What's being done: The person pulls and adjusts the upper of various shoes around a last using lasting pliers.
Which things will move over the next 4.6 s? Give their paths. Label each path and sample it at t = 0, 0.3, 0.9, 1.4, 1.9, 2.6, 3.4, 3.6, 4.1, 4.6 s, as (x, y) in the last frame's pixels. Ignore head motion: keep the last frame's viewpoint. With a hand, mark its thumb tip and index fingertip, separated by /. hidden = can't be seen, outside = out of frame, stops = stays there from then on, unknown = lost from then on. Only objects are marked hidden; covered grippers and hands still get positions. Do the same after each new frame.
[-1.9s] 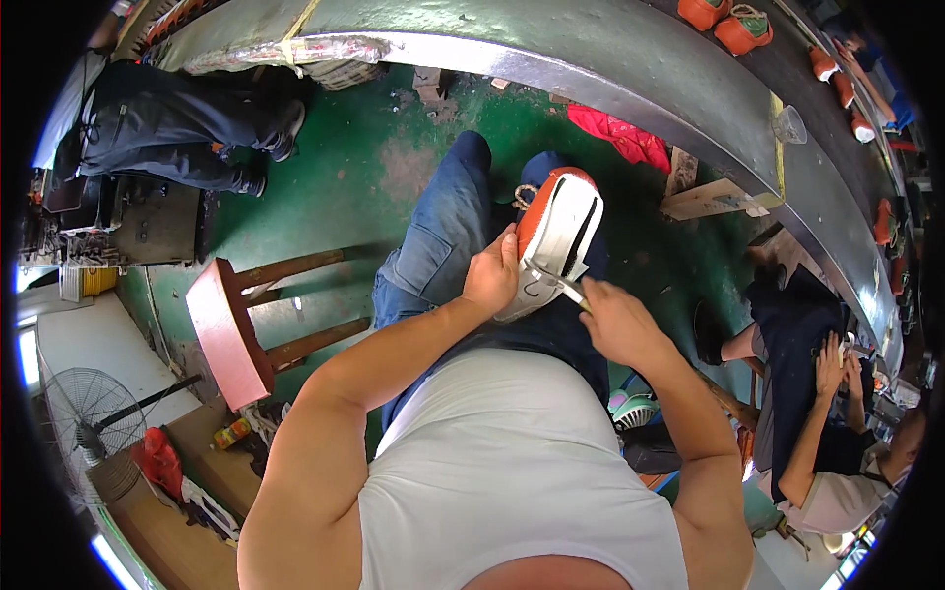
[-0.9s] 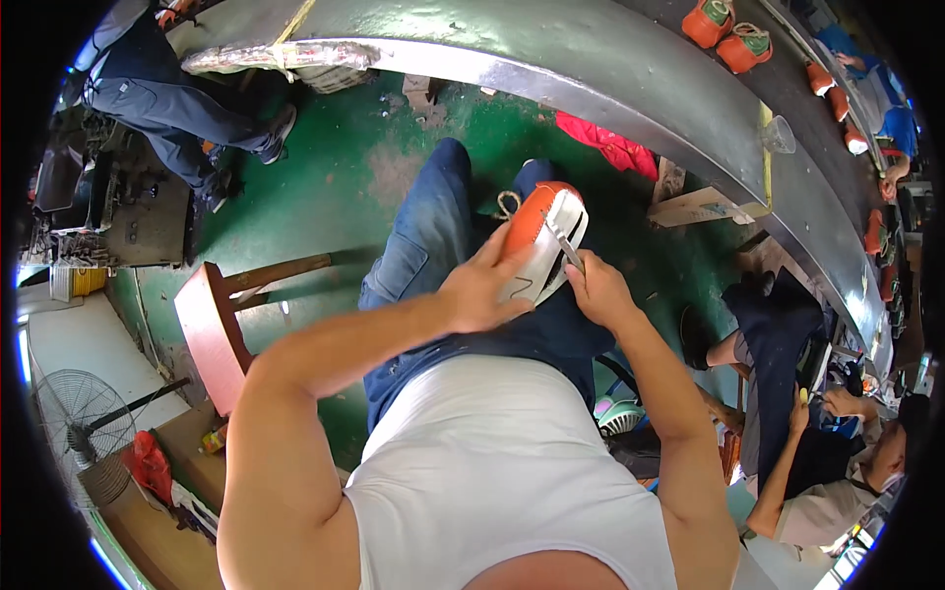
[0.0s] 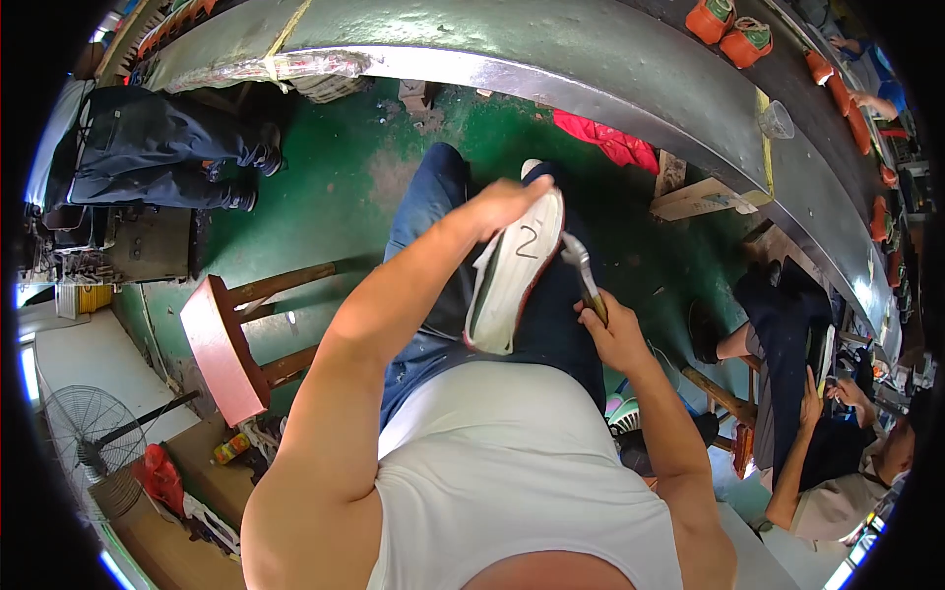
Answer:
metal lasting pliers: (585, 276) (554, 268) (541, 271) (557, 273) (550, 245) (531, 314) (547, 275) (554, 245) (643, 4) (635, 13)
orange shoe on a last, marked 2: (515, 268) (518, 268) (508, 264) (517, 264) (523, 264) (515, 268) (517, 269) (519, 261) outside outside
left hand: (539, 179)/(540, 199) (490, 223)/(519, 240) (515, 229)/(510, 208) (524, 244)/(535, 215) (526, 246)/(502, 204) (526, 246)/(519, 220) (507, 323)/(486, 265) (505, 310)/(486, 254) outside outside
right hand: (583, 315)/(582, 292) (571, 299)/(567, 270) (542, 303)/(543, 301) (560, 291)/(544, 304) (565, 261)/(568, 278) (551, 340)/(553, 320) (555, 298)/(565, 305) (562, 255)/(563, 274) (650, 31)/(668, 20) (641, 32)/(661, 22)

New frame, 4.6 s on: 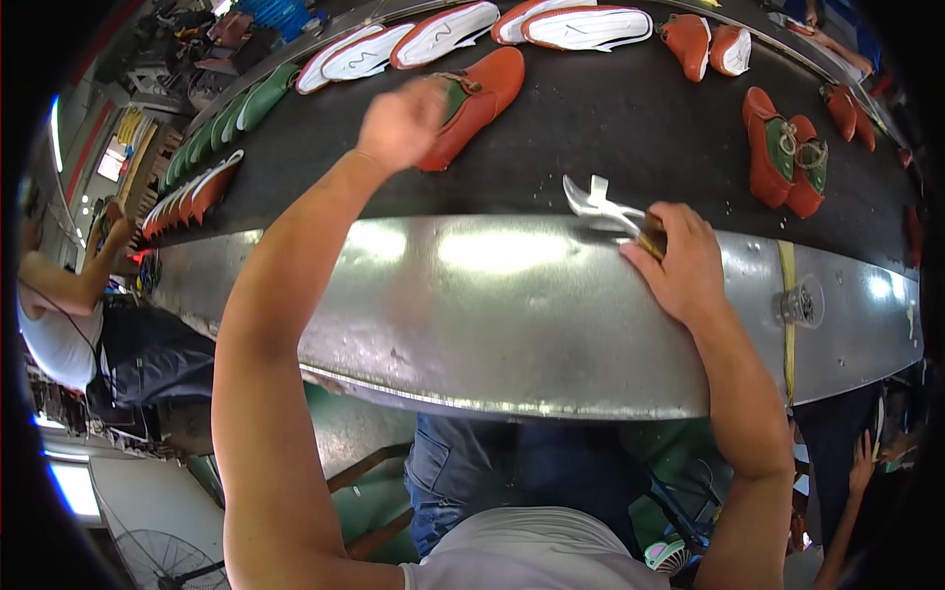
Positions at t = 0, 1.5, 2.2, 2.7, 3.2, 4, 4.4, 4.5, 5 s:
metal lasting pliers: (617, 215) (575, 468) (606, 449) (555, 528) (525, 491) (537, 471) (571, 455) (578, 460) (558, 508)
orange shoe on a last, marked 2: (470, 103) hidden hidden (439, 340) stops
orange shoe on a last, marked 2: (444, 32) (518, 518) (527, 507) (512, 482) (512, 477) (520, 466) (537, 462) (540, 461) (552, 471)
left hand: (432, 96)/(435, 85) (521, 528)/(514, 497) (576, 510)/(573, 468) (499, 522)/(480, 464) (472, 492)/(464, 455) (494, 495)/(472, 460) (495, 508)/(502, 467) (504, 512)/(517, 464) (537, 524)/(515, 474)
right hand: (629, 248)/(653, 216) (566, 504)/(574, 474) (592, 479)/(601, 466) (559, 558)/(554, 539) (530, 515)/(539, 503) (527, 508)/(552, 488) (562, 493)/(562, 476) (567, 493)/(565, 478) (586, 520)/(580, 494)

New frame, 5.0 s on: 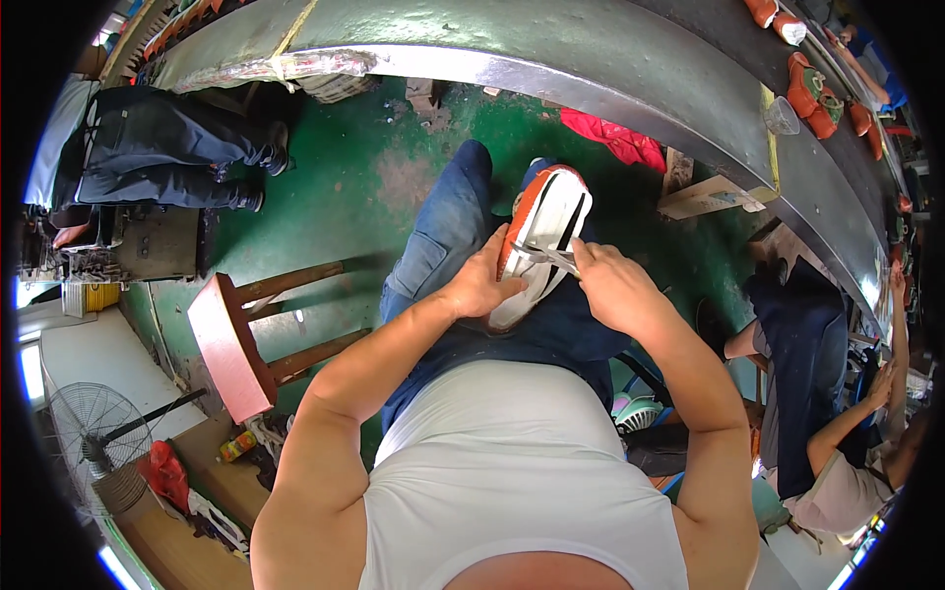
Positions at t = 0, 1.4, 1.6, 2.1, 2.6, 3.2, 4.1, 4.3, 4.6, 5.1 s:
metal lasting pliers: (552, 258) (556, 215) (571, 242) (568, 215) (607, 232) (592, 275) (562, 267) (586, 266) (585, 221) (547, 289)
orange shoe on a last, marked 2: (537, 248) (531, 240) (526, 237) (497, 237) (498, 221) (525, 252) (525, 256) stops
left hand: (523, 285)/(506, 225) (516, 251)/(497, 224) (524, 246)/(503, 206) (486, 275)/(504, 219) (445, 250)/(468, 187) (522, 250)/(513, 241) (538, 224)/(535, 215) (546, 224)/(538, 217) (551, 236)/(535, 225) (549, 237)/(531, 230)
right hand: (582, 279)/(578, 244) (565, 243)/(572, 252) (575, 273)/(584, 272) (609, 227)/(598, 194) (604, 241)/(599, 248) (595, 315)/(594, 307) (559, 298)/(550, 299) (593, 293)/(577, 303) (591, 239)/(595, 260) (570, 317)/(571, 294)

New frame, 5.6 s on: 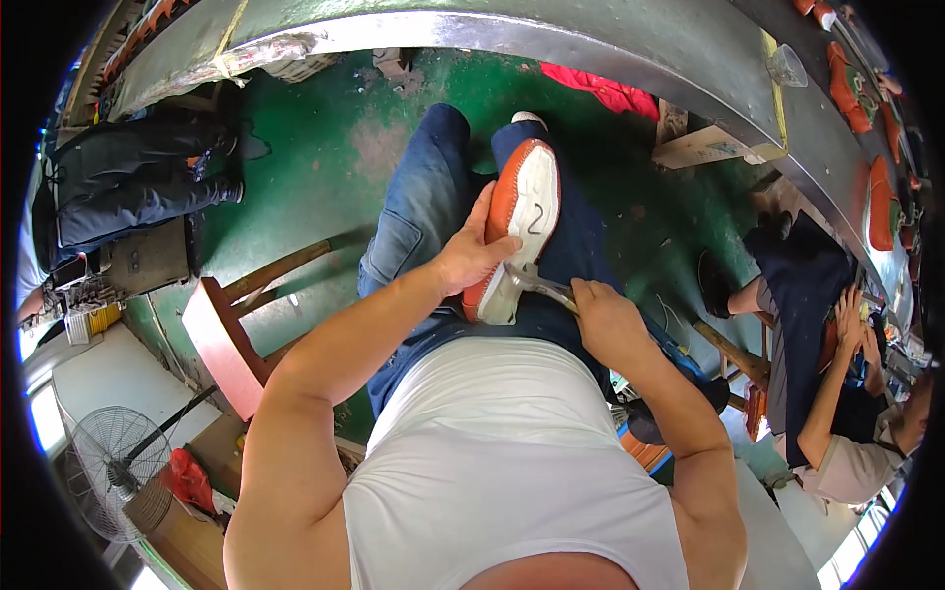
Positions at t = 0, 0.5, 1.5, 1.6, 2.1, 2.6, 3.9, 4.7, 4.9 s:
metal lasting pliers: (543, 288) (556, 293) (581, 242) (586, 247) (543, 279) stops
orange shoe on a last, marked 2: (515, 232) (526, 231) (496, 217) (494, 191) (495, 54) (483, 21) outside outside outside
orange shoe on a last, marked 5: hidden hidden hidden hidden hidden hidden outside outside (272, 72)
left hand: (524, 243)/(498, 187) (510, 288)/(487, 220) (494, 216)/(475, 198) (468, 188)/(481, 173) (438, 37)/(524, 42) (452, 35)/(511, 23) outside (247, 9)/(262, 5) (288, 147)/(280, 119)
right hand: (573, 310)/(576, 290) (587, 322)/(573, 330) (590, 248)/(573, 266) (588, 260)/(577, 275) (578, 257)/(595, 221) (489, 132)/outside outside outside outside

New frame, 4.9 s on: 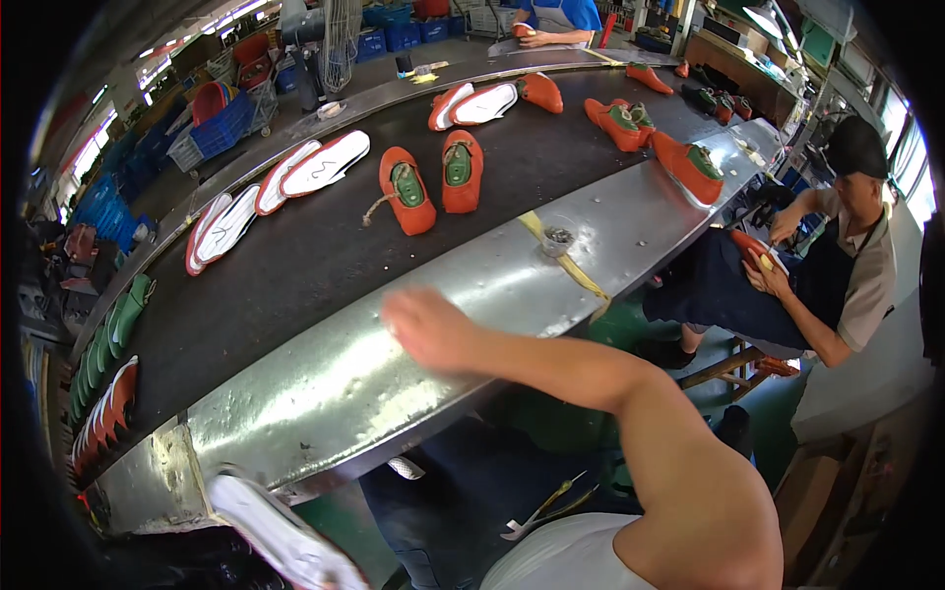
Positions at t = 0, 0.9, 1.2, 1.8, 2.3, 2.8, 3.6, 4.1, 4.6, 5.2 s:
metal lasting pliers: (543, 510) (581, 475) (504, 492) (503, 487) (496, 451) (530, 450) (540, 505) (530, 467) (504, 460) (559, 454)
orange shoe on a last, marked 5: (283, 537) (508, 587) outside outside (486, 584) (508, 549) (498, 543) (490, 559) (495, 559) outside
left hand: (332, 570)/(304, 550) (467, 497)/(440, 469) (454, 520)/(427, 491) (454, 510)/(435, 483) (471, 517)/(441, 469) (506, 539)/(483, 497) (474, 519)/(470, 507) (507, 516)/(484, 491) (517, 531)/(475, 512) (480, 539)/(434, 519)
right hand: (405, 345)/(402, 331) (605, 515)/(593, 506) (533, 527)/(521, 523) (535, 514)/(535, 502) (512, 506)/(519, 480) (538, 489)/(530, 476) (565, 519)/(555, 506) (554, 490)/(554, 483) (523, 483)/(528, 470) (572, 492)/(561, 482)

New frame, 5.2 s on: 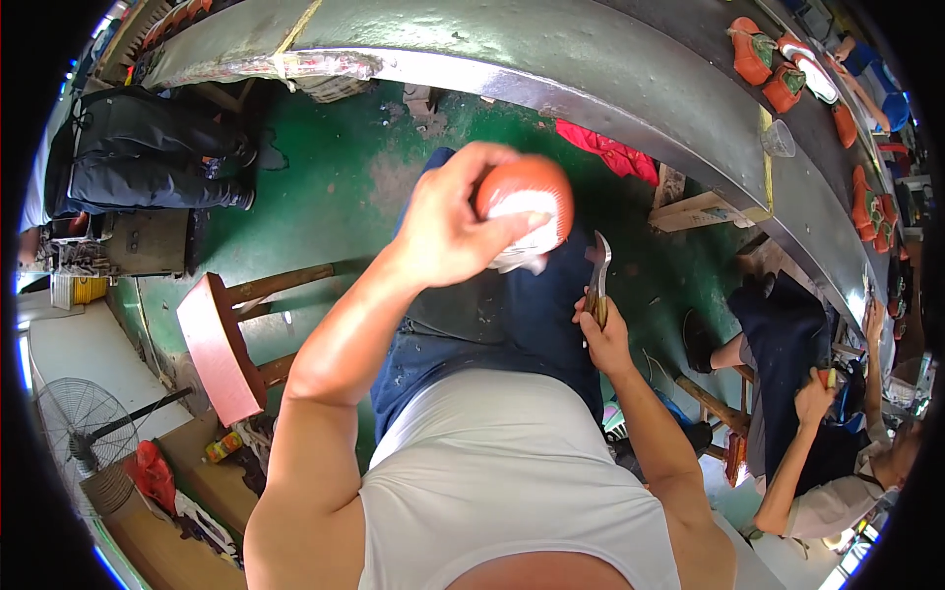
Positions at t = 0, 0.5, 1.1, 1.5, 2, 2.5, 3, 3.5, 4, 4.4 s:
metal lasting pliers: (600, 280) (552, 284) (538, 286) (552, 261) (536, 264) (559, 228) (552, 233) (532, 316) (545, 341) (570, 291)
orange shoe on a last, marked 5: (523, 211) (521, 267) (520, 263) (518, 266) (520, 261) (524, 269) (523, 270) (523, 272) (527, 274) (532, 272)
left hand: (534, 218)/(518, 160) (497, 264)/(497, 255) (505, 247)/(511, 224) (514, 254)/(499, 220) (510, 255)/(512, 211) (519, 259)/(537, 232) (523, 262)/(504, 225) (530, 260)/(526, 238) (523, 284)/(507, 243) (523, 314)/(496, 256)
right hand: (584, 312)/(584, 296) (573, 321)/(572, 285) (540, 313)/(549, 308) (559, 292)/(559, 291) (529, 289)/(526, 300) (570, 248)/(573, 264) (559, 262)/(569, 279) (559, 338)/(559, 314) (571, 362)/(573, 349) (569, 333)/(575, 324)

